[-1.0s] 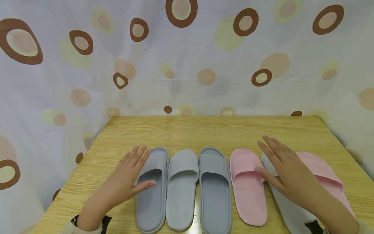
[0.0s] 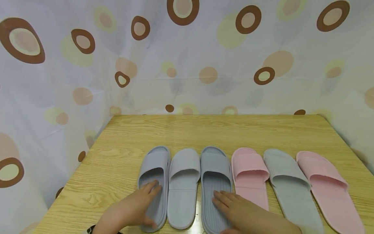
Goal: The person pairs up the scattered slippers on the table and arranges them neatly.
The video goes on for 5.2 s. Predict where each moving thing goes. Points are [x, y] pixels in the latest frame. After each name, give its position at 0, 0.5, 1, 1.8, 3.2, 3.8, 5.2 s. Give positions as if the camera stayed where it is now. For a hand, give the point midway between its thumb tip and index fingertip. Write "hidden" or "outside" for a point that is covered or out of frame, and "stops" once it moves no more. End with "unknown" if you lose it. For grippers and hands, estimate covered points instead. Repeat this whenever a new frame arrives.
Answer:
blue-gray thick-soled slipper: [154, 186] [154, 186] [153, 185] [152, 179] [149, 165] [147, 160] [144, 150]
blue-gray thick-soled slipper: [217, 187] [216, 187] [216, 187] [215, 180] [215, 162] [213, 158] [205, 145]
left hand: [164, 202] [165, 205] [165, 205] [164, 198] [159, 182] [157, 175] [153, 164]

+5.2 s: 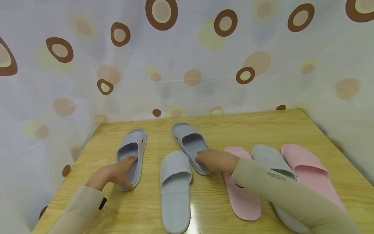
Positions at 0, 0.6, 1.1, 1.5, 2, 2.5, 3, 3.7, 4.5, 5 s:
blue-gray thick-soled slipper: [131, 157] [130, 154] [128, 152] [128, 151] [127, 149] [125, 147] [124, 144] [122, 143] stops
blue-gray thick-soled slipper: [193, 146] [188, 143] [183, 139] [180, 137] [179, 137] [177, 136] [175, 133] [174, 132] [167, 130] [165, 130]
left hand: [142, 170] [140, 167] [139, 164] [138, 162] [137, 159] [135, 157] [133, 155] [135, 153] [132, 153] [132, 152]
right hand: [208, 164] [204, 159] [201, 154] [199, 150] [197, 151] [197, 149] [192, 143] [190, 142] [184, 140] [181, 140]

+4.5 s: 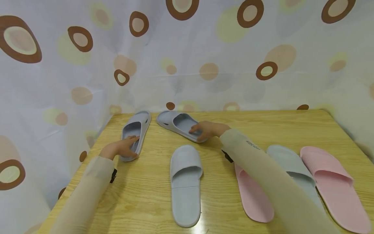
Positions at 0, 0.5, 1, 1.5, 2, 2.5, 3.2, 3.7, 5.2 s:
blue-gray thick-soled slipper: [181, 125] [179, 125] [178, 124] [178, 124] [178, 124] [178, 124] [178, 124] [178, 124] [174, 130]
light gray flat slipper: [186, 182] [186, 182] [186, 182] [186, 182] [191, 183] [205, 183] [216, 183] stops
right hand: [197, 135] [194, 135] [191, 134] [181, 159] [189, 161] [203, 161] [209, 154] [194, 130] [183, 144]

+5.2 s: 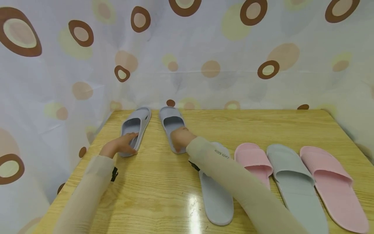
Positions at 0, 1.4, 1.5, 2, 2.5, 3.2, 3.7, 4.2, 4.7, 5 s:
blue-gray thick-soled slipper: [174, 128] [161, 130] [160, 129] [155, 129] stops
right hand: [184, 142] [160, 151] [158, 151] [153, 150] [151, 148] [156, 145] [166, 135] [187, 123] [217, 122] [237, 126]

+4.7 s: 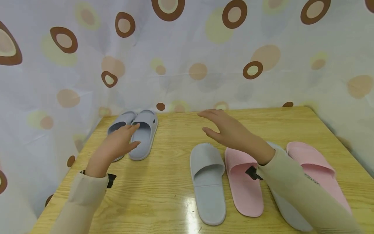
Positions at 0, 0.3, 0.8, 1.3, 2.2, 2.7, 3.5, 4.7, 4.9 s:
light gray flat slipper: [208, 181] [208, 181] [208, 181] [208, 181] [208, 180] [203, 173] [197, 167] [193, 159] [192, 157]
light gray flat slipper: [283, 183] [283, 183] [283, 183] [283, 183] [283, 180] [280, 176] [276, 169] [270, 155] [269, 154]
left hand: [146, 134] [162, 135] [191, 158] [214, 187] [222, 205] [216, 196] [211, 188] [207, 180] [206, 178]
right hand: [204, 122] [223, 125] [252, 143] [271, 174] [285, 202] [285, 198] [281, 191] [274, 177] [276, 176]

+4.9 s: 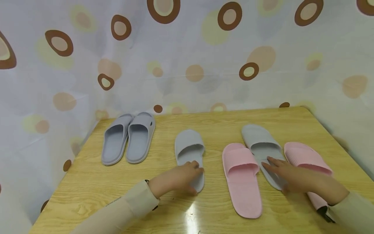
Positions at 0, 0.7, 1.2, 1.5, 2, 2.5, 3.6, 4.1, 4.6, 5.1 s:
light gray flat slipper: [190, 159] [187, 155] [184, 150] [181, 148] [176, 144] [171, 142] [168, 140] [166, 139] stops
light gray flat slipper: [266, 154] [260, 146] [254, 141] [251, 138] [245, 134] [243, 132] [232, 126] [222, 125] [215, 124] [211, 124]
left hand: [204, 179] [200, 173] [197, 169] [194, 165] [189, 161] [185, 158] [180, 157] [179, 156] stops
right hand: [273, 176] [270, 167] [267, 161] [264, 156] [260, 149] [257, 147] [248, 137] [237, 135] [230, 134] [228, 130]

